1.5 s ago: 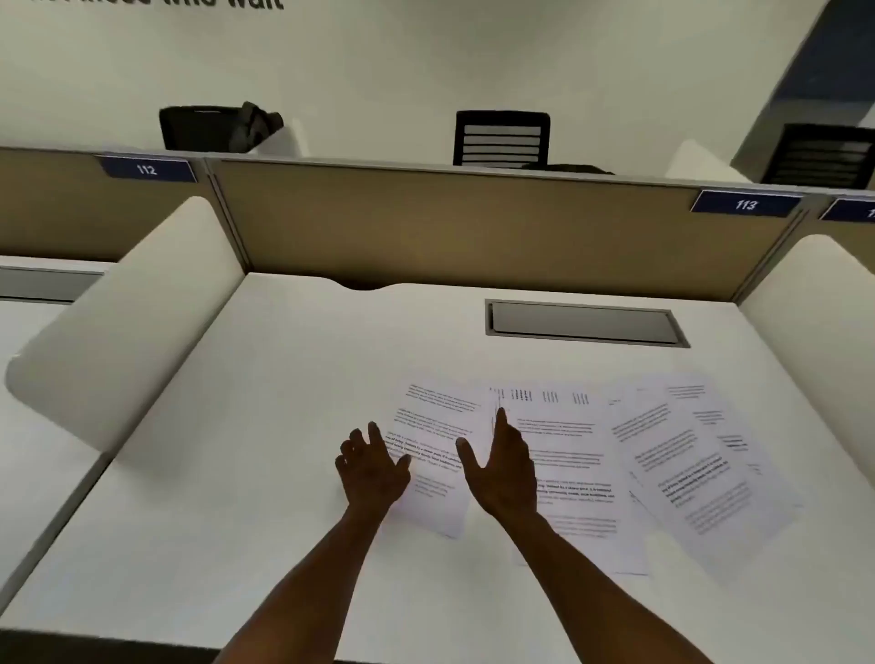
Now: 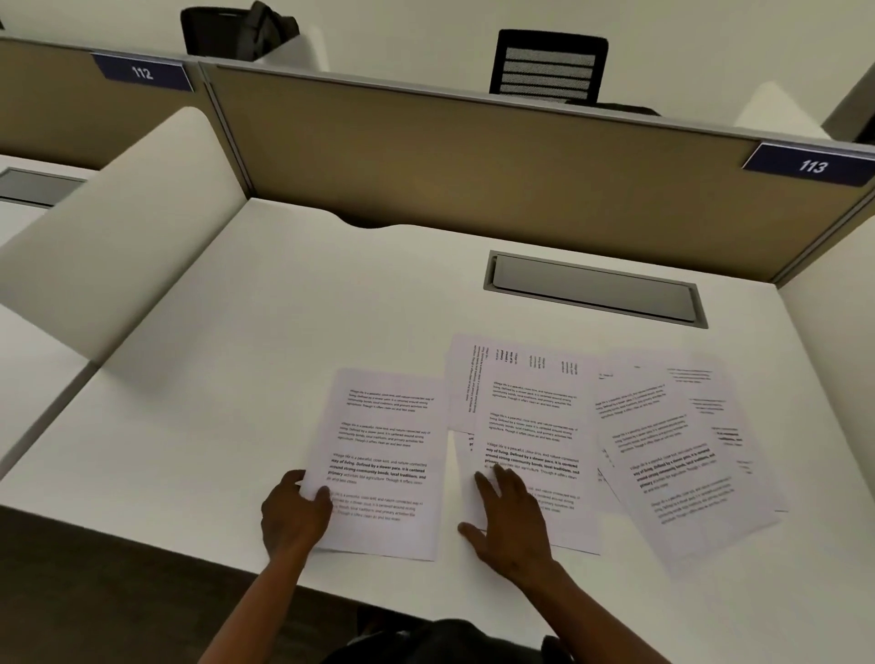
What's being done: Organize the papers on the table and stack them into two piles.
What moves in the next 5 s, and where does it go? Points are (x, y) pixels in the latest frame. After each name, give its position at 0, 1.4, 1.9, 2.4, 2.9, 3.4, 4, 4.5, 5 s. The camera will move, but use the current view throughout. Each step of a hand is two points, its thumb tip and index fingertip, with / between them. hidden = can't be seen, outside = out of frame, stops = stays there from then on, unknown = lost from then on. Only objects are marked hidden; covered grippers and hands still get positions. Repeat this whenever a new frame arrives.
printed paper sheet: (379, 461) (343, 509) hidden hidden hidden hidden hidden hidden hidden
printed paper sheet: (536, 459) (387, 440) (368, 466) (354, 468) stops
printed paper sheet: (670, 463) (670, 463) (670, 463) (670, 463) (669, 456) (659, 456) (567, 438) (545, 454) (490, 472)
left hand: (329, 490)/(306, 477) (316, 470)/(332, 478) (312, 497)/(313, 484) (301, 501)/(288, 490) (327, 500)/(284, 471) (371, 493)/(333, 457) (586, 465)/(554, 441) (510, 455)/(506, 432) (416, 452)/(426, 422)
right hand: (460, 521)/(481, 470) (375, 491)/(359, 447) (349, 541)/(356, 493) (468, 436)/(477, 405) (587, 462)/(628, 433) (598, 464)/(608, 457) (587, 460)/(582, 457) (517, 485)/(518, 467) (511, 431)/(538, 404)

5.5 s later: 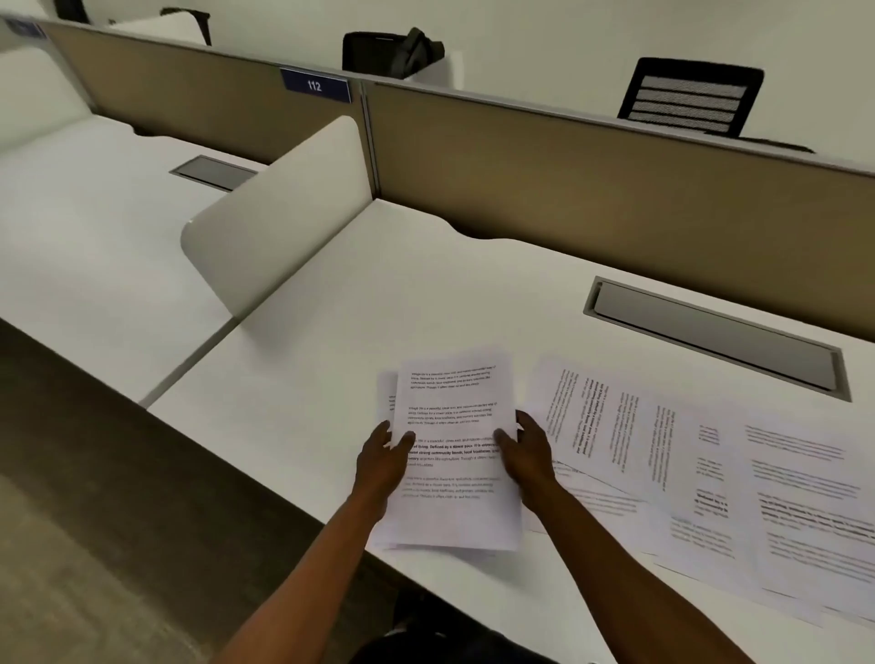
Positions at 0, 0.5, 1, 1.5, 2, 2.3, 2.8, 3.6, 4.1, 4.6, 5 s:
printed paper sheet: (451, 449) (444, 453) (434, 446) stops
printed paper sheet: (608, 427) (608, 427) (608, 427) (614, 418) (617, 420) (618, 415) (612, 416) (655, 369) (597, 432) (574, 435) (595, 438)
printed paper sheet: (602, 504) (602, 504) (602, 504) (602, 504) (602, 504) (602, 504) (602, 504) (602, 504) (602, 504) (536, 406) (598, 449)
left hand: (409, 431)/(389, 419) (408, 439)/(394, 416) (526, 429)/(521, 406) (572, 409)/(565, 380) (568, 427)/(577, 360) (566, 423)/(576, 355) (572, 380)/(575, 375) (588, 363)/(600, 354) (551, 464)/(547, 461) (571, 488)/(550, 466) (576, 473)/(544, 444)
right hand: (496, 430)/(506, 412) (500, 441)/(523, 415) (564, 459)/(584, 435) (572, 472)/(585, 450) (575, 475)/(600, 444) (589, 464)/(625, 443) (591, 483)/(641, 449) (651, 446)/(667, 459) (647, 464)/(653, 451) (618, 479)/(640, 455) (617, 482)/(655, 464)

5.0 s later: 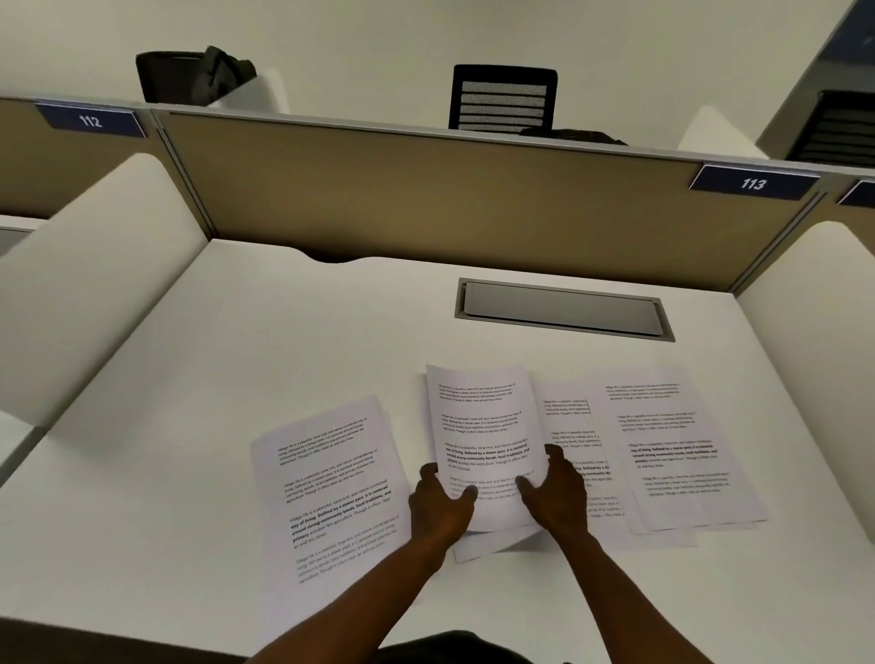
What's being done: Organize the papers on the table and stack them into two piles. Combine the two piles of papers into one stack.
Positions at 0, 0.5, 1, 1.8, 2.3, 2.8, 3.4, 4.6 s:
printed paper sheet: (485, 446) (491, 452) (454, 426) (338, 502) stops
printed paper sheet: (585, 445) (585, 445) (585, 445) (585, 445) (585, 445) (572, 460) (557, 462) (540, 464)
printed paper sheet: (670, 446) (670, 446) (670, 446) (670, 446) (670, 446) (670, 446) (631, 462) (568, 462)
left hand: (476, 487)/(442, 465) (469, 487)/(446, 474) (408, 465)/(394, 443) (308, 541)/(285, 508) (348, 532)/(312, 487) (503, 526)/(492, 477) (543, 519)/(521, 475) (542, 474)/(507, 455)
right hand: (517, 480)/(544, 449) (539, 470)/(539, 440) (510, 470)/(506, 422) (400, 508)/(396, 471) (470, 497)/(481, 469) (544, 521)/(576, 490) (586, 515)/(617, 483) (579, 524)/(622, 485)

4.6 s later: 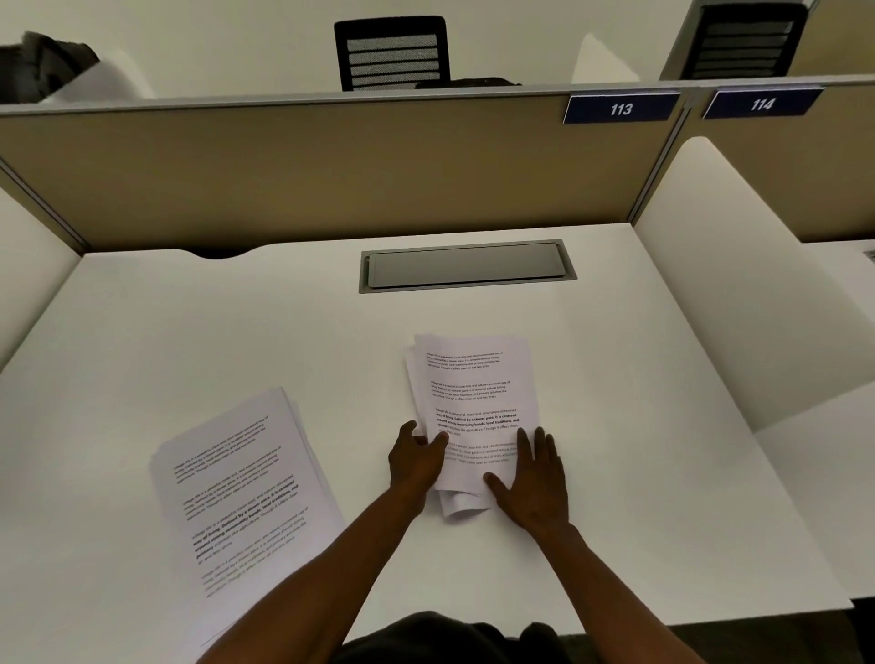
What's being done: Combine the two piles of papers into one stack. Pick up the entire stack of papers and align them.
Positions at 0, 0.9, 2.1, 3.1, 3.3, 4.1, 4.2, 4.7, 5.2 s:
printed paper sheet: (476, 415) (434, 433) (219, 510) hidden hidden hidden hidden hidden hidden
stack of printed papers: hidden hidden (251, 508) (257, 502) (255, 504) (260, 501) (253, 498) (258, 477) (322, 407)
left hand: (444, 433)/(414, 420) (415, 453)/(399, 419) (225, 534)/(170, 539) (220, 510)/(187, 527) (209, 509)/(175, 525) (205, 499)/(201, 490) (201, 494)/(200, 480) (214, 480)/(226, 453) (263, 429)/(267, 407)
right hand: (487, 471)/(526, 426) (481, 434)/(478, 431) (287, 497)/(319, 451) (296, 505)/(315, 461) (297, 506)/(315, 463) (297, 508)/(316, 452) (290, 497)/(319, 445) (303, 445)/(307, 449) (370, 394)/(370, 361)

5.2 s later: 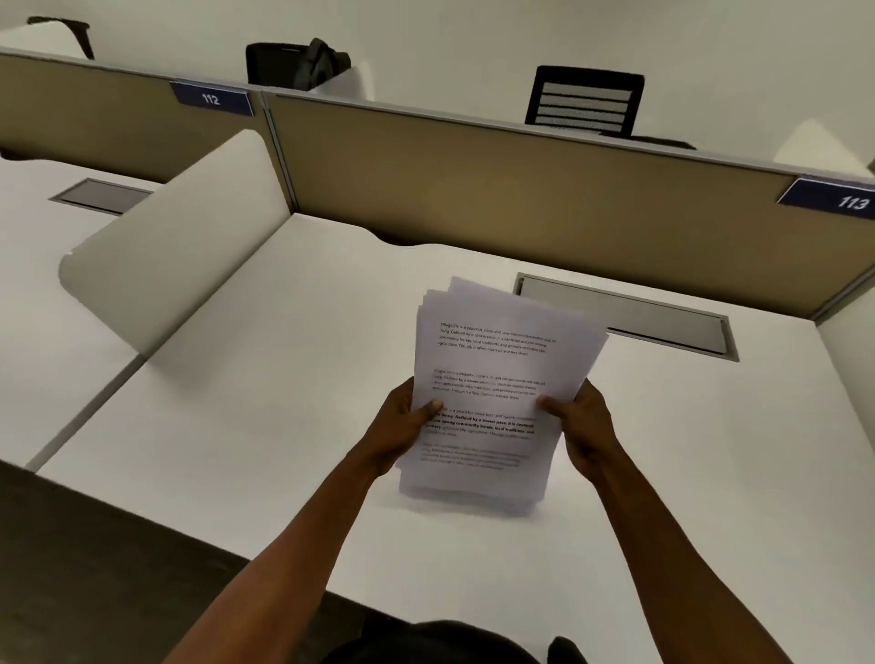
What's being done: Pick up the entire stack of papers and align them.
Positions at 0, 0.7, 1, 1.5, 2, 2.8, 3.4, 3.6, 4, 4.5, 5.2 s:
stack of printed papers: (492, 400) (531, 485) (534, 477) (529, 459) (532, 410) (544, 395) (548, 405) (542, 411) (537, 406) (520, 409) (520, 417)
left hand: (443, 401)/(447, 383) (489, 409)/(495, 388) (501, 412)/(481, 378) (484, 441)/(479, 416) (489, 393)/(481, 378) (501, 396)/(497, 384) (500, 399)/(493, 370) (496, 419)/(490, 389) (483, 362)/(449, 314) (489, 359)/(496, 362) (446, 372)/(452, 369)
right hand: (536, 404)/(542, 374) (586, 441)/(597, 420) (591, 439)/(608, 418) (592, 427)/(604, 405) (590, 409)/(603, 379) (580, 412)/(586, 402) (577, 428)/(588, 410) (565, 442)/(578, 425) (591, 425)/(585, 410) (576, 418)/(574, 404) (604, 436)/(606, 414)

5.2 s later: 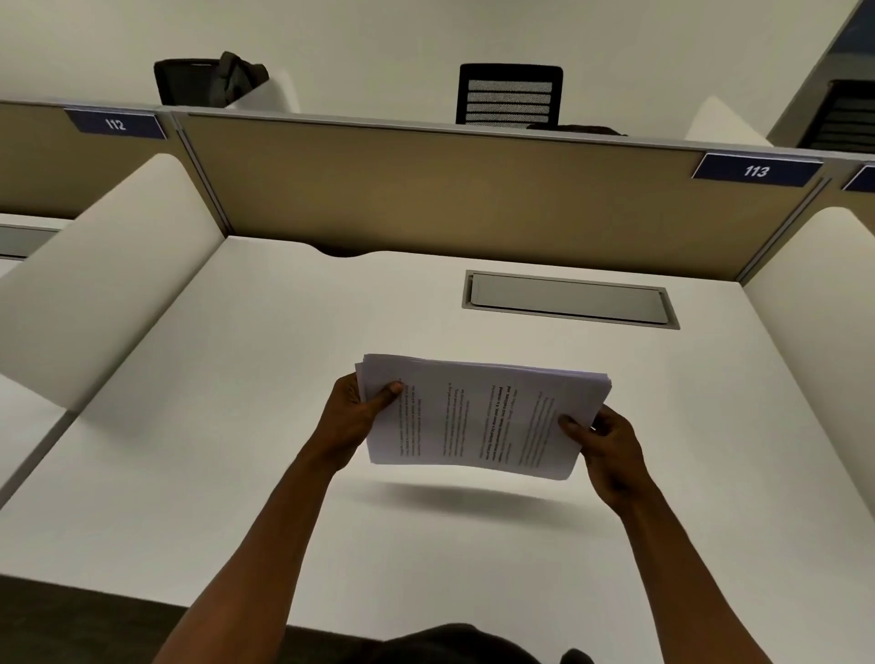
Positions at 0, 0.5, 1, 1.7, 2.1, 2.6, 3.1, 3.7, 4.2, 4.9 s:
stack of printed papers: (479, 416) (480, 430) (481, 432) (509, 409) (484, 401) (480, 402) (474, 420) (477, 413) (493, 434) (475, 424)
left hand: (399, 383)/(405, 379) (410, 416)/(406, 402) (414, 419)/(412, 406) (456, 384)/(438, 324) (445, 370)/(448, 367) (431, 388)/(437, 380) (433, 413)/(434, 402) (433, 409)/(431, 392) (456, 378)/(448, 298) (401, 389)/(404, 379)
right hand: (561, 421)/(560, 400) (545, 444)/(550, 426) (542, 450)/(545, 430) (562, 396)/(551, 380) (558, 379)/(556, 351) (521, 408)/(523, 386) (509, 434)/(512, 419) (514, 421)/(515, 417) (506, 408)/(496, 404) (550, 428)/(549, 407)

